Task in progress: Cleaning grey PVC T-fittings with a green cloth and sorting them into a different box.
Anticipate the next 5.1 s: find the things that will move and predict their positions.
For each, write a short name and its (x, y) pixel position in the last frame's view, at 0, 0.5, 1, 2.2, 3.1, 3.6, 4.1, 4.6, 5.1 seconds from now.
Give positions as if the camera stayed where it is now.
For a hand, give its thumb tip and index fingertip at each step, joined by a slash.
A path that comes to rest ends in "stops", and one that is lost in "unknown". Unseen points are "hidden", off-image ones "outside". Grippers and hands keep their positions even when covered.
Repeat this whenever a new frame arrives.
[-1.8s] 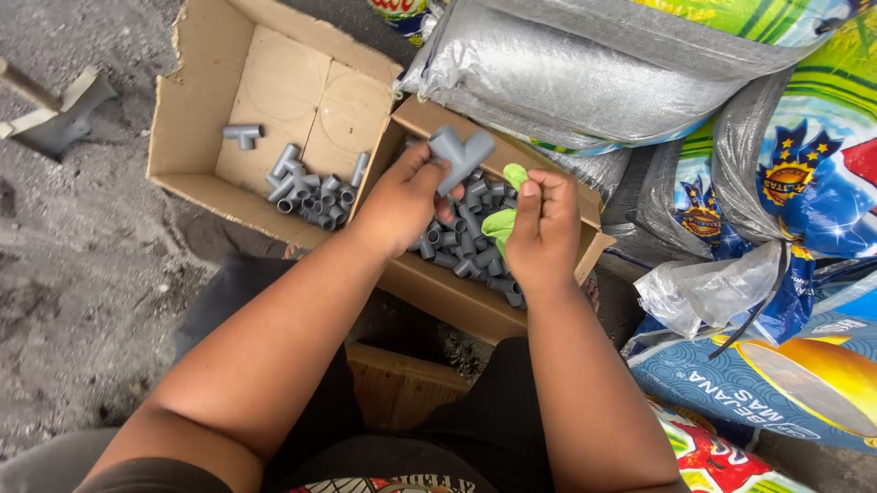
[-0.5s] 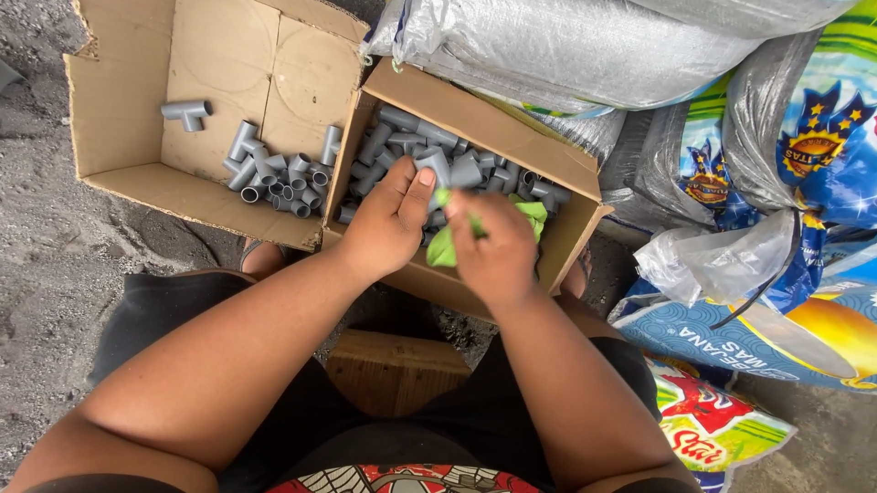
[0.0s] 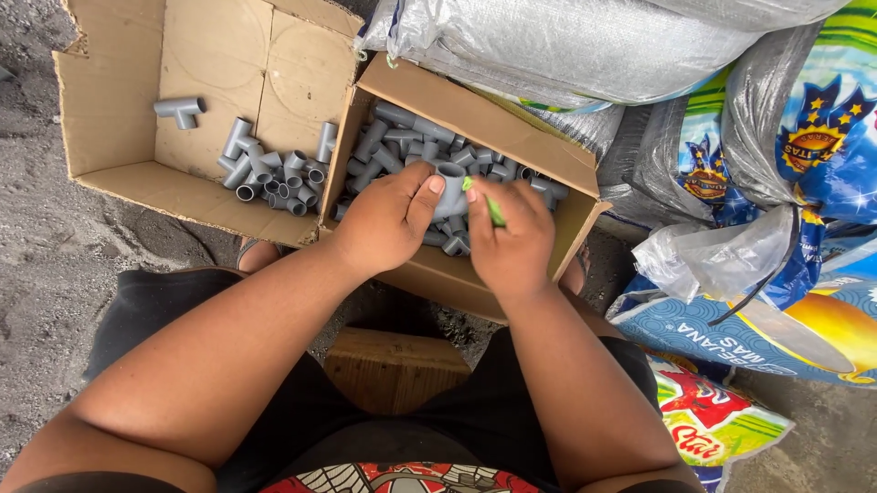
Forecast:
green cloth: (491, 208) (509, 212) (507, 217) (475, 214) (503, 213) (508, 211) (501, 211) (512, 210) (466, 210)
grey PVC T-fitting: (449, 189) (443, 217) (445, 228) (439, 183) (436, 184) (436, 189) (436, 190) (426, 199) (432, 188)
left hand: (433, 176)/(434, 202) (440, 180)/(435, 218) (444, 185)/(424, 220) (440, 205)/(438, 156) (440, 215)/(439, 154) (445, 211)/(452, 157) (437, 208)/(442, 162) (433, 209)/(440, 171) (444, 197)/(440, 163)
right hand: (478, 193)/(471, 180) (458, 211)/(448, 200) (467, 206)/(451, 195) (467, 193)/(462, 175) (440, 207)/(439, 202) (444, 204)/(430, 189) (460, 195)/(451, 172) (450, 205)/(444, 180) (468, 187)/(463, 179)

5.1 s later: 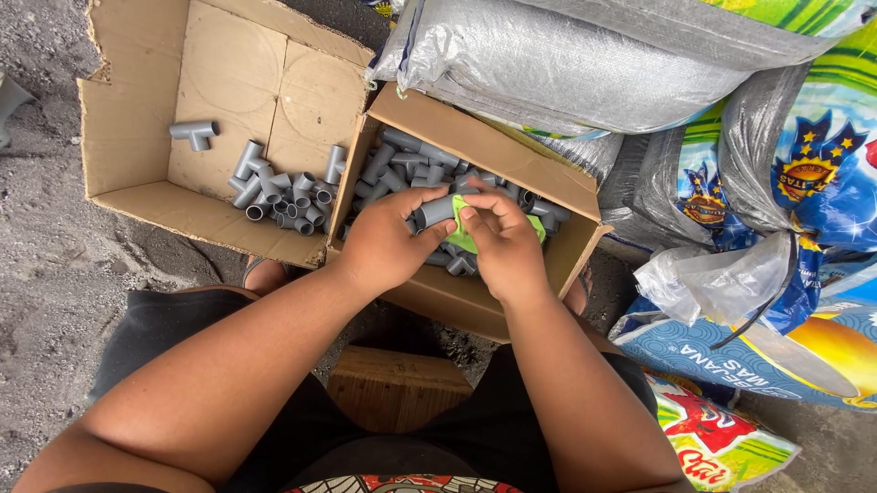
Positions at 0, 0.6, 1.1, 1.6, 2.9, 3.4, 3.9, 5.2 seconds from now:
green cloth: (469, 230) (515, 235) (515, 238) (515, 238) (515, 238) (494, 235) (494, 237) (480, 212)
grey PVC T-fitting: (437, 211) (436, 237) hidden hidden (376, 236) (391, 196) (402, 206) (462, 196)
left hand: (448, 220)/(445, 187) (447, 248)/(434, 214) (443, 198)/(421, 172) (490, 213)/(476, 208) (385, 257)/(376, 215) (400, 213)/(381, 193) (407, 229)/(391, 203) (469, 214)/(464, 170)
right hand: (472, 210)/(467, 202) (456, 238)/(451, 230) (455, 214)/(457, 190) (505, 200)/(440, 228) (430, 244)/(426, 231) (450, 284)/(442, 258) (452, 284)/(448, 270) (481, 211)/(476, 195)

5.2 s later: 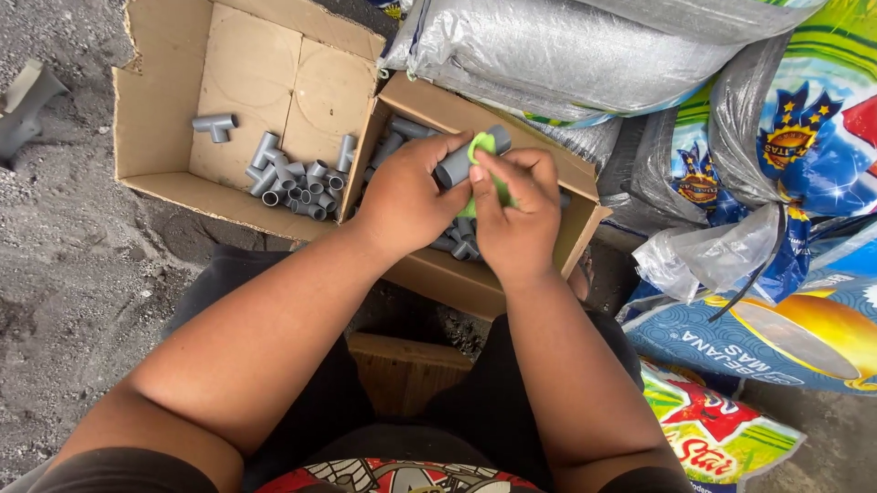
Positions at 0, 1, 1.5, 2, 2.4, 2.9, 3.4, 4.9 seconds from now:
green cloth: (485, 175) (441, 197) (442, 199) (458, 206) (459, 204) (467, 206) (463, 188) (457, 197)
grey PVC T-fitting: (469, 156) (447, 156) (454, 159) (436, 165) (438, 154) (445, 143) (435, 149) (433, 156)
left hand: (475, 172)/(470, 133) (441, 177)/(436, 139) (447, 181)/(444, 149) (436, 173)/(444, 146) (442, 168)/(439, 125) (439, 167)/(444, 127) (434, 167)/(450, 133) (438, 175)/(439, 115)
right hand: (486, 168)/(482, 148) (439, 183)/(425, 161) (443, 178)/(432, 161) (466, 163)/(463, 139) (466, 160)/(461, 133) (482, 149)/(476, 124) (459, 165)/(452, 139) (459, 165)/(457, 134)

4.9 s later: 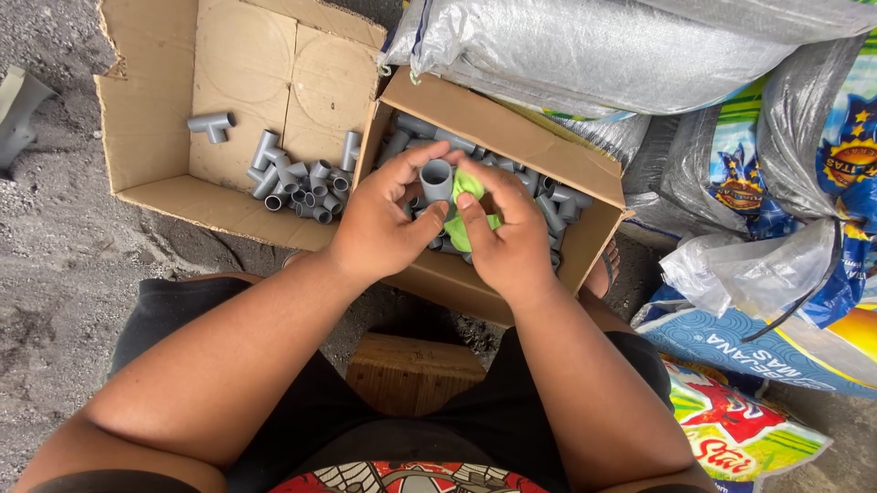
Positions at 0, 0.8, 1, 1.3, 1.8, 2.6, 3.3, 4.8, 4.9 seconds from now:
green cloth: (466, 212) (473, 252) (478, 268) (497, 291) (514, 293) (493, 224) (457, 193) (466, 176) (453, 182)
grey PVC T-fitting: (437, 183) (448, 223) (455, 246) (488, 274) (497, 235) (460, 182) (443, 154) (428, 142) (425, 138)
left hand: (443, 204)/(444, 139) (445, 236)/(475, 199) (455, 259)/(481, 225) (487, 289)/(510, 252) (517, 257)/(512, 211) (473, 202)/(459, 154) (450, 167)/(443, 128) (427, 154)/(427, 109) (423, 150)/(424, 107)
right hand: (466, 194)/(464, 160) (483, 204)/(466, 190) (490, 229)/(471, 227) (523, 241)/(499, 241) (549, 227)/(525, 185) (486, 205)/(486, 168) (471, 179)/(473, 133) (454, 198)/(469, 131) (438, 215)/(449, 148)

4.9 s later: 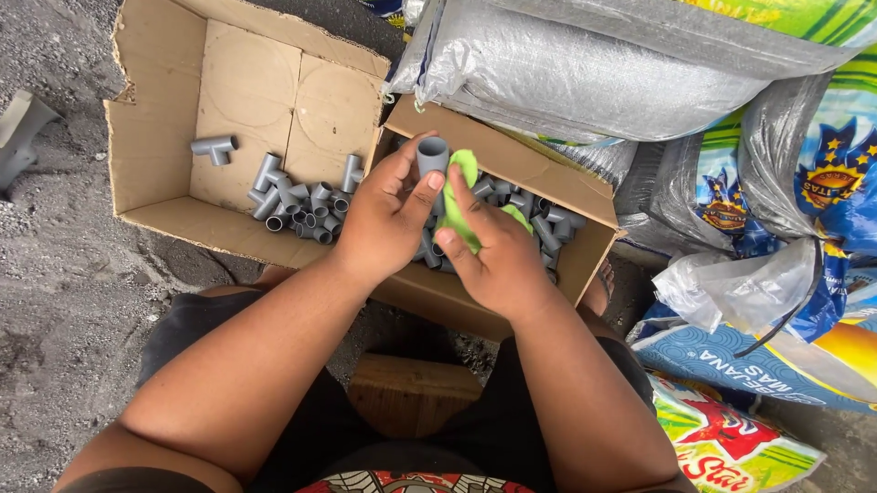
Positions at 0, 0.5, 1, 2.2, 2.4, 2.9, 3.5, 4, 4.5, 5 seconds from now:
green cloth: (459, 203) (459, 198) (452, 205) (440, 201) (465, 207) (445, 215) (454, 203) (475, 213) (469, 216) (472, 207)
grey PVC T-fitting: (433, 162) (445, 177) (451, 189) (453, 191) (446, 204) (435, 206) (436, 202) (453, 184) (457, 184) (463, 169)
left hand: (431, 173)/(431, 133) (428, 167)/(451, 146) (443, 168)/(461, 166) (422, 166)/(459, 171) (423, 164)/(462, 167) (415, 170)/(458, 172) (419, 164)/(434, 185) (468, 203)/(468, 151) (459, 200)/(462, 153) (450, 195)/(456, 151)
right hand: (445, 235)/(455, 171) (455, 214)/(448, 198) (453, 215)/(448, 198) (442, 221)/(430, 215) (470, 205)/(460, 189) (448, 213)/(434, 197) (468, 199)/(457, 161) (495, 188)/(489, 152) (486, 196)/(479, 160) (445, 220)/(431, 187)

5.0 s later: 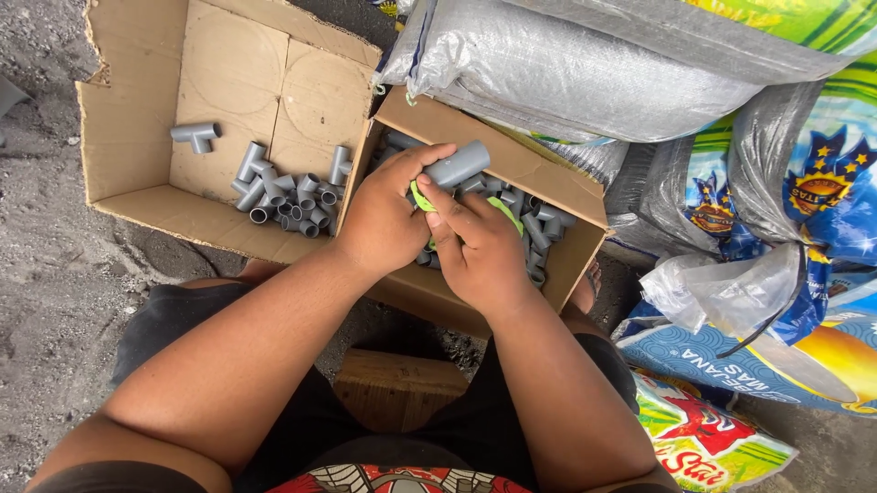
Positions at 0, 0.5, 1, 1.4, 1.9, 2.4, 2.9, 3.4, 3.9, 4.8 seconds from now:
green cloth: (463, 205) (453, 207) (466, 218) (466, 223) (471, 222) (467, 224) (461, 224) (465, 219) (460, 220) (456, 229)
grey PVC T-fitting: (455, 166) (457, 170) (453, 179) (454, 184) (459, 186) (451, 177) (450, 172) (447, 174) (438, 170) (420, 175)
left hand: (441, 192)/(449, 147) (434, 199)/(453, 150) (441, 194)/(456, 155) (435, 197)/(460, 162) (439, 201)/(460, 165) (455, 193)/(457, 162) (451, 183)/(448, 161) (455, 191)/(444, 155) (452, 190)/(437, 138) (433, 175)/(434, 141)
right hand: (436, 218)/(422, 184) (451, 213)/(446, 175) (482, 188)/(476, 170) (488, 184)/(481, 171) (500, 182)/(495, 172) (500, 184)/(495, 174) (472, 193)/(474, 180) (480, 186)/(482, 177) (472, 194)/(466, 184) (434, 206)/(434, 201)

